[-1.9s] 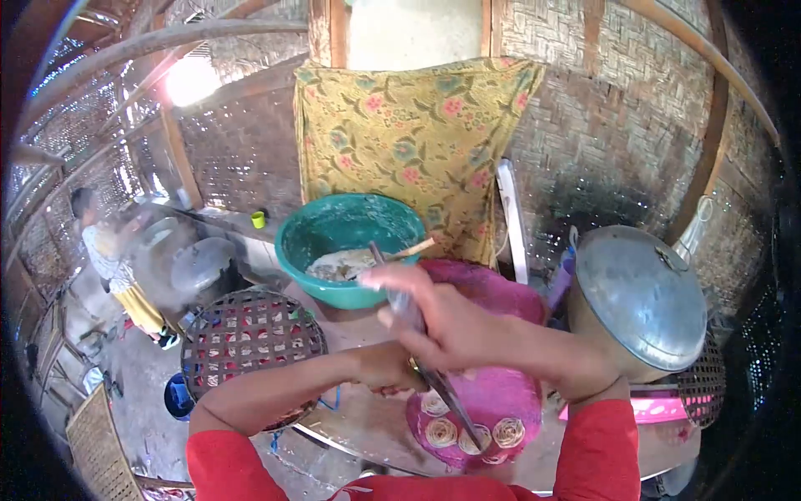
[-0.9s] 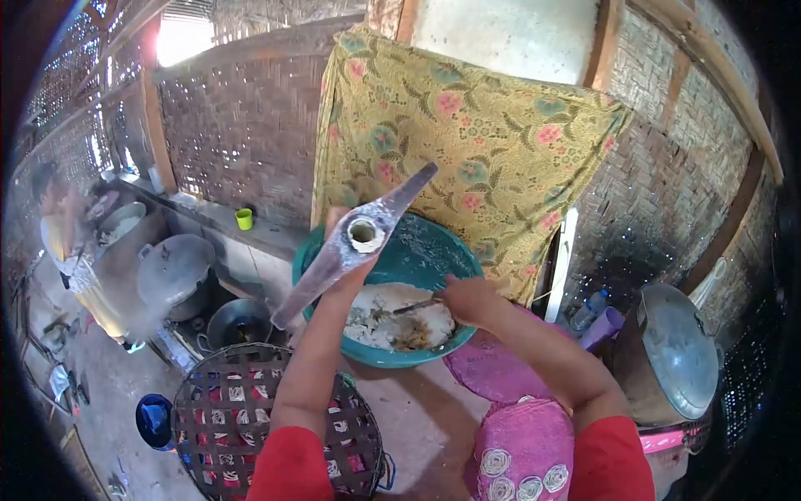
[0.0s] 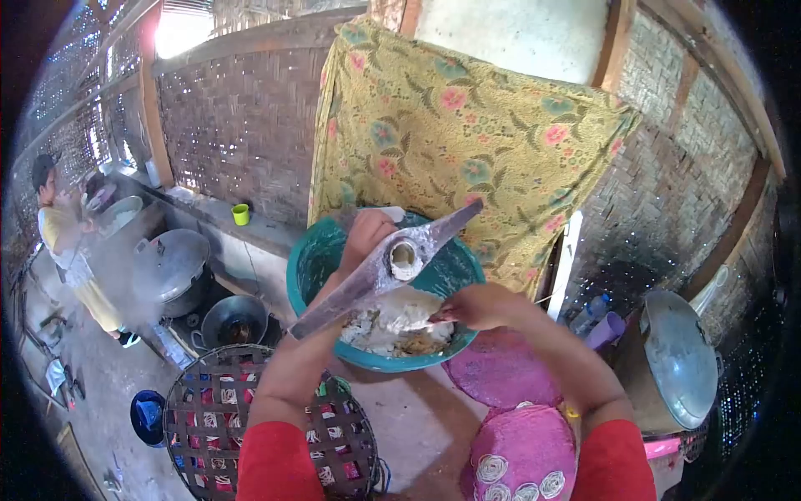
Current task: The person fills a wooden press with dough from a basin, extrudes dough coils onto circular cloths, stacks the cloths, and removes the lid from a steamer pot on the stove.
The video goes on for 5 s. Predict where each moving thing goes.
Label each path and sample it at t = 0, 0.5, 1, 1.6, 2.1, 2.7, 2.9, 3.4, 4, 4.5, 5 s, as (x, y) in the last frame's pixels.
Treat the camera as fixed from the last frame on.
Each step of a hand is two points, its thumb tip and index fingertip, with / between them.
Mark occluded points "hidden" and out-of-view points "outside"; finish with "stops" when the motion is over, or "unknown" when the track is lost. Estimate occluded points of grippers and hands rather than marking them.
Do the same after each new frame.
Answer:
wooden press half with brass cylinder: (402, 257) (442, 249) (418, 215) (397, 211) (387, 214) (329, 189) (315, 189) (528, 413) (563, 491) (615, 496) (557, 455)
wooden plunger with white piston: (388, 217) (356, 236) hidden hidden hidden (357, 247) (438, 301) (631, 448) (629, 477) (654, 475) (575, 442)
wooden-handled spatula: (432, 322) (484, 236) (524, 205) (508, 206) (509, 231) (430, 331) (431, 317) stops
left hand: (409, 251)/(395, 237) (448, 260)/(438, 236) (438, 218)/(431, 210) (411, 218)/(404, 208) (375, 207)/(390, 199) (361, 203)/(346, 187) (339, 203)/(337, 188) (539, 421)/(541, 403) outside/(571, 494) (672, 403)/(684, 385) (523, 377)/(539, 383)
right hand: (446, 320)/(443, 317) (513, 245)/(515, 237) (570, 231)/(568, 223) (544, 228)/(542, 226) (540, 256)/(536, 250) (447, 338)/(446, 324) (490, 328)/(473, 304) (650, 431)/(613, 425) outside/(633, 460) (639, 496)/outside (590, 463)/(576, 477)

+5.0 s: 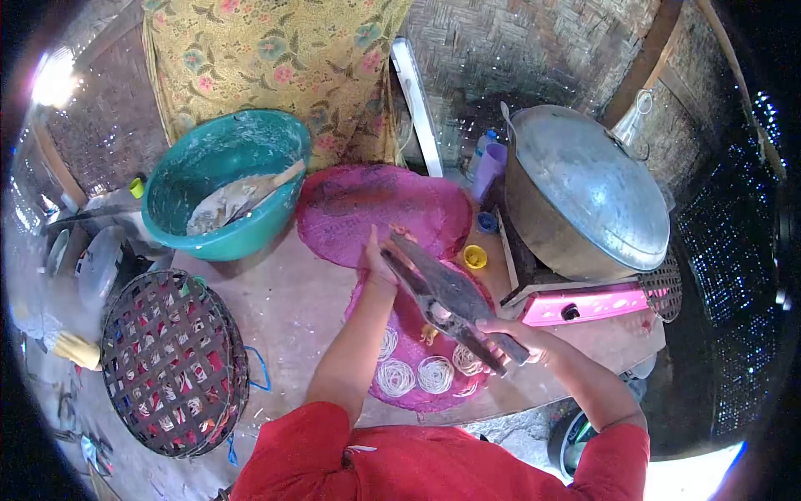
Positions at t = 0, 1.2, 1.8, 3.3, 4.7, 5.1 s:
wooden press half with brass cylinder: (437, 314) (432, 325) (469, 323) (473, 305) (475, 296) (470, 285)
wooden plunger with white piston: (458, 294) (454, 306) (497, 311) (502, 284) (491, 283) (487, 274)
left hand: (368, 224)/(391, 227) (357, 223)/(378, 232) (445, 300)/(443, 311) (401, 212)/(441, 197) (411, 204)/(435, 216) (422, 187)/(445, 200)
right hand: (482, 321)/(476, 345) (484, 342)/(478, 367) (515, 350)/(503, 366) (532, 306)/(504, 339) (524, 299)/(516, 338) (509, 301)/(504, 331)

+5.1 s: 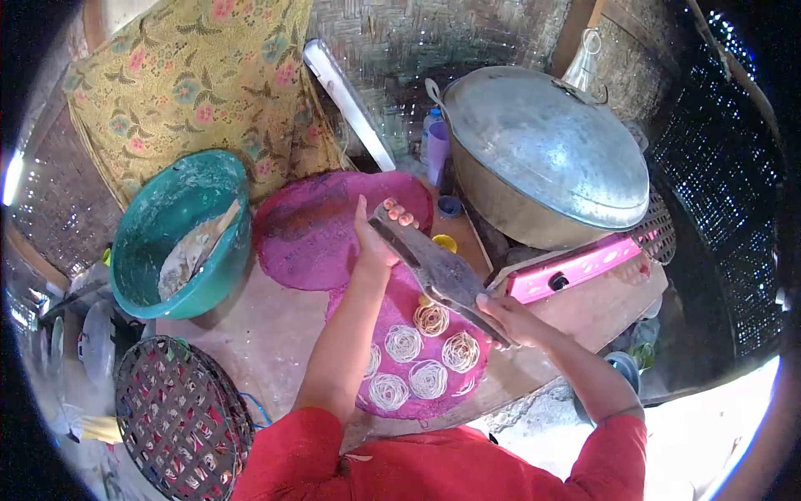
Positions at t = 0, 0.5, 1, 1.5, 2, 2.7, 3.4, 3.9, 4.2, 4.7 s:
wooden press half with brass cylinder: (434, 288) (429, 292) (439, 290) (383, 317) (324, 304) (349, 298) (351, 284) (359, 288) (364, 286) (381, 288)
wooden plunger with white piston: (449, 272) (448, 280) (462, 278) (408, 294) (333, 286) (356, 280) (367, 267) (376, 269) (376, 266) (386, 271)
left hand: (361, 194)/(387, 203) (410, 275)/(413, 277) (420, 298)/(429, 305) (249, 207)/(309, 184) (234, 245)/(249, 254) (261, 233)/(270, 242) (338, 275)/(357, 288) (257, 250)/(294, 239) (256, 210)/(288, 219) (288, 231)/(307, 239)
right hand: (480, 296)/(484, 327) (481, 309)/(480, 335) (489, 313)/(487, 336) (452, 304)/(441, 342) (363, 290)/(387, 324) (390, 287)/(418, 323) (404, 281)/(416, 310) (420, 284)/(432, 316) (413, 270)/(412, 307) (412, 265)/(430, 309)

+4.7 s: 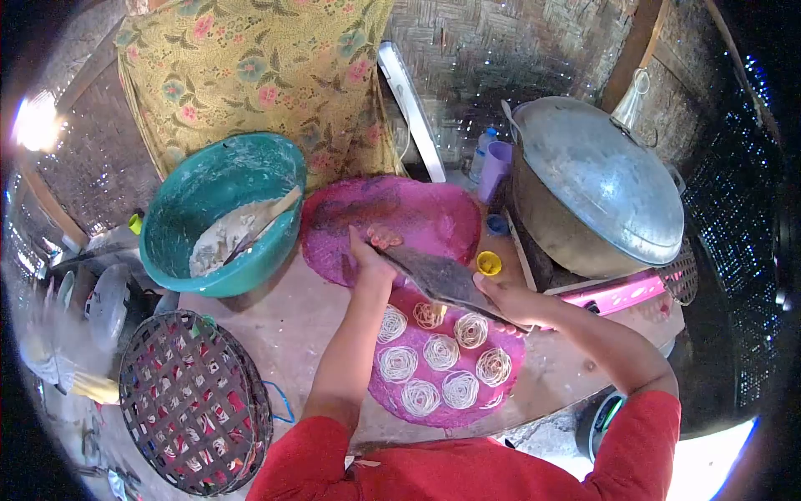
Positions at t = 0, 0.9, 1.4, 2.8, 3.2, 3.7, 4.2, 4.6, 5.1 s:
wooden press half with brass cylinder: (437, 294) (426, 311) (439, 306) (522, 313) (523, 312) (538, 323) stops
wooden plunger with white piston: (444, 278) (433, 296) (453, 294) (541, 308) (542, 307) (555, 319) stops
left hand: (345, 226)/(365, 237) (340, 227)/(356, 244) (409, 274)/(420, 289) (380, 307)/(385, 301) (387, 306)/(388, 299) (398, 311)/(399, 307) (396, 312)/(399, 309) (404, 316)/(405, 312) (409, 317)/(411, 313)
right hand: (475, 276)/(484, 320) (465, 299)/(476, 331) (483, 311)/(474, 340) (560, 336)/(530, 363) (560, 342)/(529, 365) (573, 353)/(543, 376) stops

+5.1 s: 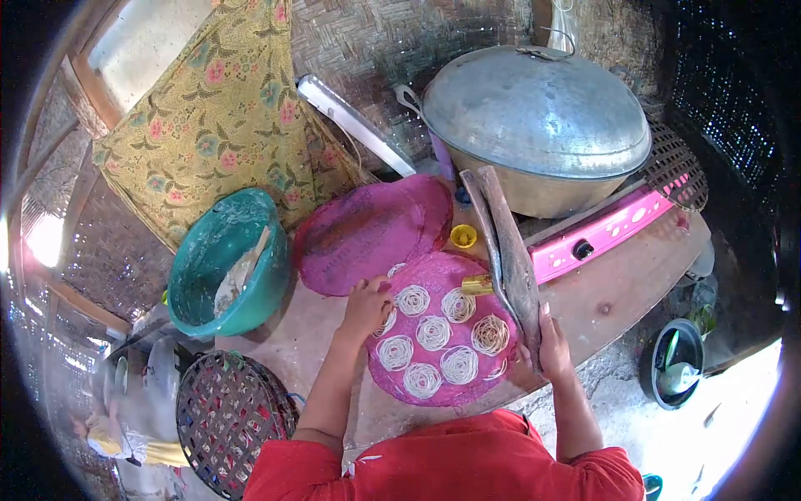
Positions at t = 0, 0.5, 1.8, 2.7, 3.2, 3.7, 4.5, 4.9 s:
wooden press half with brass cylinder: (499, 284) (500, 286) (486, 290) (496, 290) (497, 293) (497, 293) (492, 296) (467, 308)
wooden plunger with white piston: (518, 274) (519, 276) (507, 281) (515, 279) (515, 282) (516, 282) (513, 286) (485, 295)
left hand: (390, 307)/(391, 303) (402, 308)/(403, 306) (357, 314)/(357, 309) (359, 317)/(355, 313) (360, 314)/(358, 311) (361, 316)/(362, 313) (370, 322)/(377, 318) (389, 329)/(384, 306)
right hand: (550, 303)/(525, 336) (550, 307)/(524, 339) (536, 314)/(515, 346) (543, 316)/(521, 339) (545, 314)/(522, 349) (545, 315)/(522, 351) (541, 319)/(517, 348) (519, 329)/(506, 360)

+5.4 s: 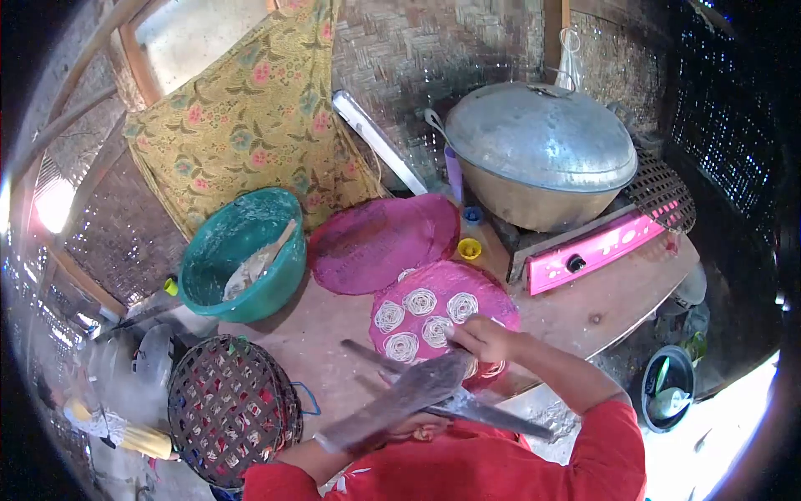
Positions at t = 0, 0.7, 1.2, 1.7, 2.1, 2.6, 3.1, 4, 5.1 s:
wooden press half with brass cylinder: (448, 401) (211, 286) (125, 259) (188, 236) (205, 237) (184, 215) (178, 213) (177, 203) (188, 211)
wooden plunger with white piston: (419, 386) (259, 226) (160, 235) (182, 217) (194, 219) (143, 230) (136, 254) (135, 259) (146, 270)
wooden-handled spatula: (275, 249) (269, 261) (265, 269) (255, 248) (255, 240) (256, 228) (195, 195) (201, 183) (200, 191)
left hand: (438, 408)/(443, 406) (228, 299)/(224, 282) (136, 245)/(132, 240) (197, 225)/(178, 225) (211, 229)/(193, 230) (183, 217)/(171, 213) (182, 213)/(173, 205) (178, 200)/(174, 195) (186, 213)/(182, 208)
right hand: (449, 340)/(466, 348) (233, 135)/(231, 104) (236, 254)/(249, 243) (248, 236)/(252, 236) (257, 268)/(259, 270) (241, 222)/(245, 222) (193, 196)/(193, 191) (191, 185)/(191, 182) (201, 190)/(196, 183)

